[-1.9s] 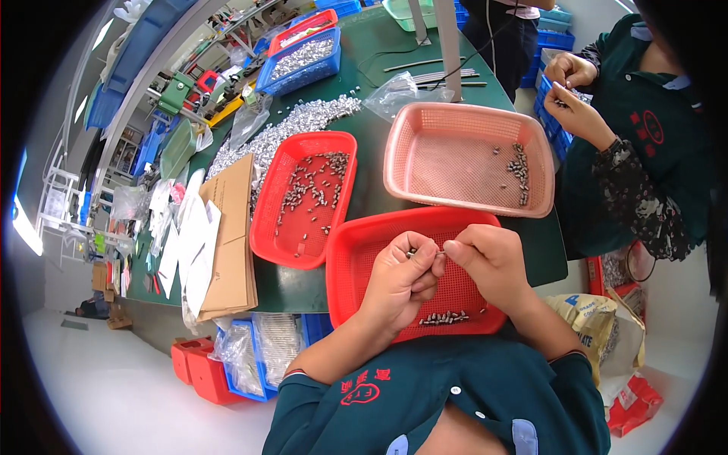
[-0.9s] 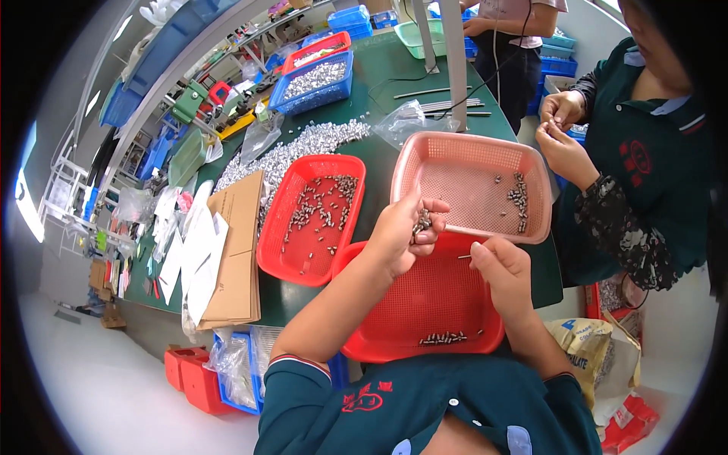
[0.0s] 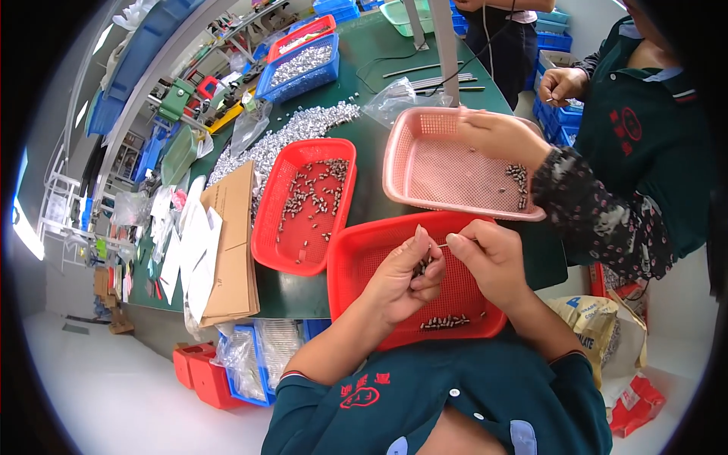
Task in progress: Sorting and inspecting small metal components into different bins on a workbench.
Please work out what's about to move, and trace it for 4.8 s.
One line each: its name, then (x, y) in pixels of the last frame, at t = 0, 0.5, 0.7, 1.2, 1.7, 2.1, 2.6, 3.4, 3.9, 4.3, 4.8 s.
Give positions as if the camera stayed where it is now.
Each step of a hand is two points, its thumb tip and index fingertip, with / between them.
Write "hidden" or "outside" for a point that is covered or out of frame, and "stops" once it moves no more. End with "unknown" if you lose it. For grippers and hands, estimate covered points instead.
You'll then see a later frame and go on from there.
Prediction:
thin metal gauge pin: (441, 246) (455, 234) (460, 229) (473, 217) (461, 215) (451, 228) (453, 227) (452, 220) (446, 222) (457, 216) (470, 208)
handful of small metal sleeves: (421, 265) (421, 273) (422, 274) (432, 201) (424, 238) (424, 248) (422, 246) (415, 231) (423, 245) (425, 255) (434, 188)
left hand: (416, 228)/(435, 251) (423, 227)/(435, 263) (427, 228)/(436, 265) (420, 165)/(448, 185) (436, 214)/(444, 210) (438, 226)/(447, 223) (438, 222)/(444, 218) (425, 204)/(441, 211) (426, 208)/(436, 246) (436, 217)/(442, 258) (419, 147)/(453, 177)
right hand: (454, 238)/(460, 247) (441, 248)/(453, 252) (440, 247)/(453, 257) (486, 211)/(487, 235) (476, 209)/(473, 224) (463, 224)/(470, 235) (464, 219)/(468, 238) (466, 216)/(469, 234) (456, 219)/(461, 231) (446, 232)/(461, 242) (483, 201)/(485, 226)

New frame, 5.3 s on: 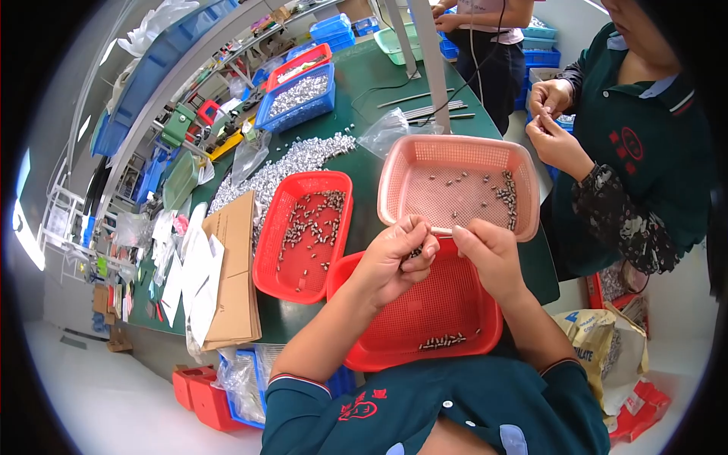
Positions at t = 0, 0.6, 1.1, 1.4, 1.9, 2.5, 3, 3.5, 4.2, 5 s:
thin metal gauge pin: (446, 235) (444, 240) (443, 244) (437, 245) (454, 242) (437, 246) hidden hidden (450, 239) (431, 249)
handful of small metal sleeves: (413, 253) (407, 272) (415, 271) (414, 268) (325, 233) (399, 270) (409, 278) (407, 263) (404, 245) (413, 267)
left hand: (420, 225)/(425, 228) (429, 237)/(425, 242) (433, 234)/(441, 247) (429, 232)/(434, 256) (304, 207)/(333, 221) (410, 235)/(418, 237) (423, 244)/(430, 248) (429, 249)/(434, 254) (418, 216)/(425, 213) (412, 228)/(428, 244)
right hand: (458, 232)/(462, 250) (450, 244)/(465, 254) (454, 239)/(454, 252) (445, 247)/(461, 257) (466, 236)/(470, 259) (452, 239)/(454, 256) (442, 250)/(456, 261) (437, 253)/(441, 269) (464, 234)/(465, 254) (443, 246)/(450, 260)

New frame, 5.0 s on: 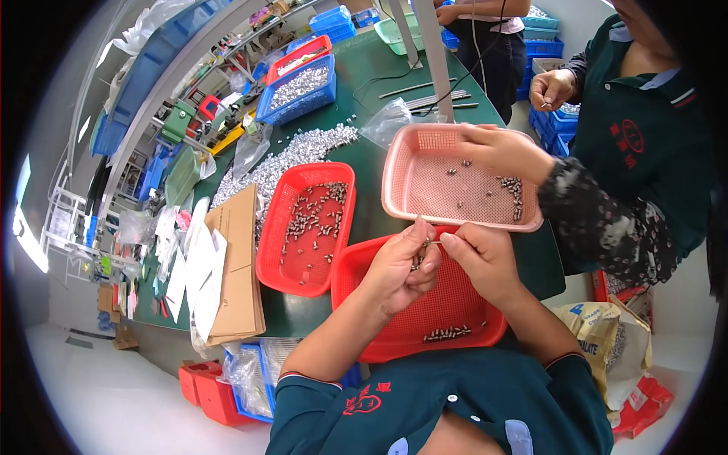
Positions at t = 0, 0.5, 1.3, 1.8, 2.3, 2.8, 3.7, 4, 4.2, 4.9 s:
thin metal gauge pin: (436, 241) (440, 241) (439, 236) (422, 232) (444, 234) (429, 239) (438, 231) (442, 232) (441, 234) (430, 247)
handful of small metal sleeves: (417, 259) (415, 267) (396, 270) (394, 266) (331, 228) (400, 260) (390, 248) (311, 225) (345, 223) (418, 264)
left hand: (417, 219)/(433, 236) (428, 225)/(427, 236) (416, 234)/(412, 236) (404, 225)/(407, 239) (313, 209)/(338, 215) (404, 227)/(411, 235) (391, 208)/(395, 224) (288, 204)/(314, 205) (321, 209)/(341, 210) (415, 241)/(425, 245)
right hand: (448, 238)/(456, 252) (449, 241)/(461, 249) (446, 233)/(453, 247) (439, 216)/(451, 236) (454, 223)/(459, 247) (440, 236)/(449, 251) (451, 225)/(459, 242) (454, 227)/(459, 247) (450, 230)/(456, 250) (440, 243)/(439, 252)

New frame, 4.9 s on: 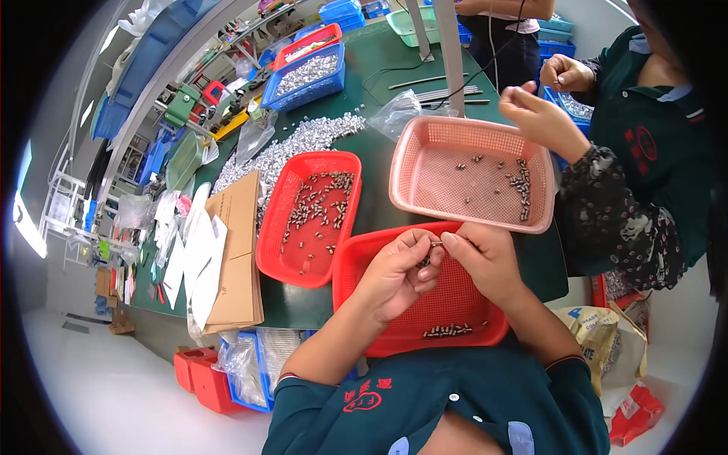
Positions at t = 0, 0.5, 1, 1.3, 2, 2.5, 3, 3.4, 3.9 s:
thin metal gauge pin: (438, 243) (439, 242) (452, 233) (464, 224) (442, 234) (442, 235) (442, 235) hidden hidden
handful of small metal sleeves: (424, 260) (415, 270) (411, 262) (427, 207) (409, 262) (409, 266) (408, 267) hidden hidden
left hand: (422, 237)/(432, 241) (425, 236)/(433, 238) (428, 223)/(434, 226) (420, 180)/(438, 182) (425, 223)/(431, 229) (429, 228)/(426, 235) (427, 228)/(429, 234) (428, 229)/(429, 248) (429, 238)/(428, 260)
right hand: (448, 240)/(446, 249) (448, 241)/(457, 250) (464, 225)/(468, 249) (477, 220)/(478, 247) (457, 229)/(461, 246) (446, 242)/(463, 254) (450, 231)/(463, 248) (444, 240)/(460, 251) (439, 241)/(451, 255)

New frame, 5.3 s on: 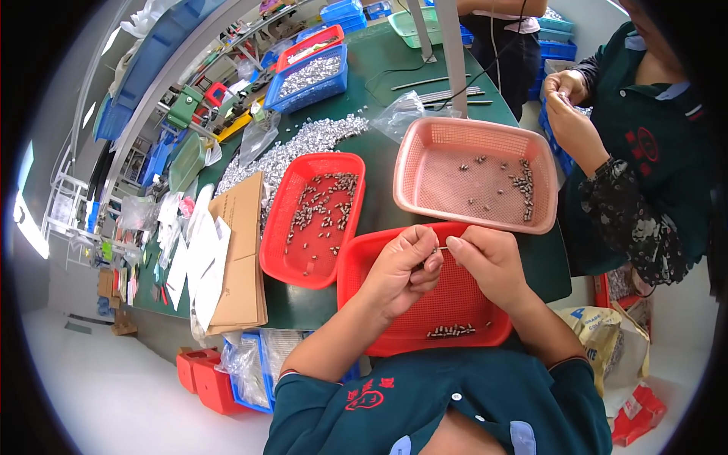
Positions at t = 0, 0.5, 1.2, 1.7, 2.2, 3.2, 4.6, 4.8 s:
thin metal gauge pin: (444, 248) (454, 236) (468, 219) (478, 206) (452, 225) hidden (440, 245) (436, 246)
handful of small metal sleeves: (419, 266) (423, 250) (429, 229) (429, 199) (421, 241) hidden (417, 263) (426, 269)
left hand: (426, 230)/(427, 245) (436, 233)/(436, 243) (445, 199)/(451, 206) (442, 173)/(447, 182) (424, 206)/(441, 224) (438, 227)/(436, 233) (414, 216)/(447, 231) (425, 219)/(458, 234)
right hand: (455, 243)/(464, 261) (446, 246)/(455, 261) (478, 213)/(482, 240) (489, 202)/(490, 226) (465, 222)/(471, 243) (453, 238)/(463, 249) (451, 239)/(448, 244) (447, 241)/(438, 234)

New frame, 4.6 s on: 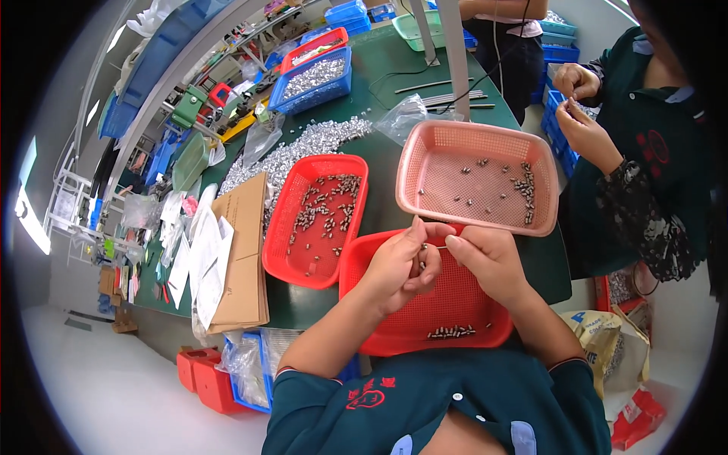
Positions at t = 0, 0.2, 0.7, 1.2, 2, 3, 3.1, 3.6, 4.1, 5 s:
thin metal gauge pin: (441, 247) (437, 248) (441, 244) (446, 240) hidden (465, 224) (465, 225) (449, 231) (446, 238) (454, 240)
handful of small metal sleeves: (419, 265) (427, 271) (428, 270) (424, 262) hidden hidden (414, 207) (412, 250) (415, 264) (336, 228)
left hand: (415, 218)/(448, 234) (427, 221)/(459, 237) (433, 218)/(461, 230) (427, 231)/(444, 235) (442, 247)/(439, 243) (423, 176)/(428, 186) (418, 183)/(427, 185) (416, 218)/(426, 227) (430, 229)/(435, 233) (331, 208)/(334, 197)
right hand: (452, 241)/(449, 247) (448, 243)/(440, 236) (449, 246)/(456, 254) (456, 233)/(459, 253) (445, 246)/(460, 257) (476, 217)/(480, 244) (474, 220)/(479, 246) (462, 226)/(467, 250) (455, 234)/(463, 251) (463, 233)/(472, 257)

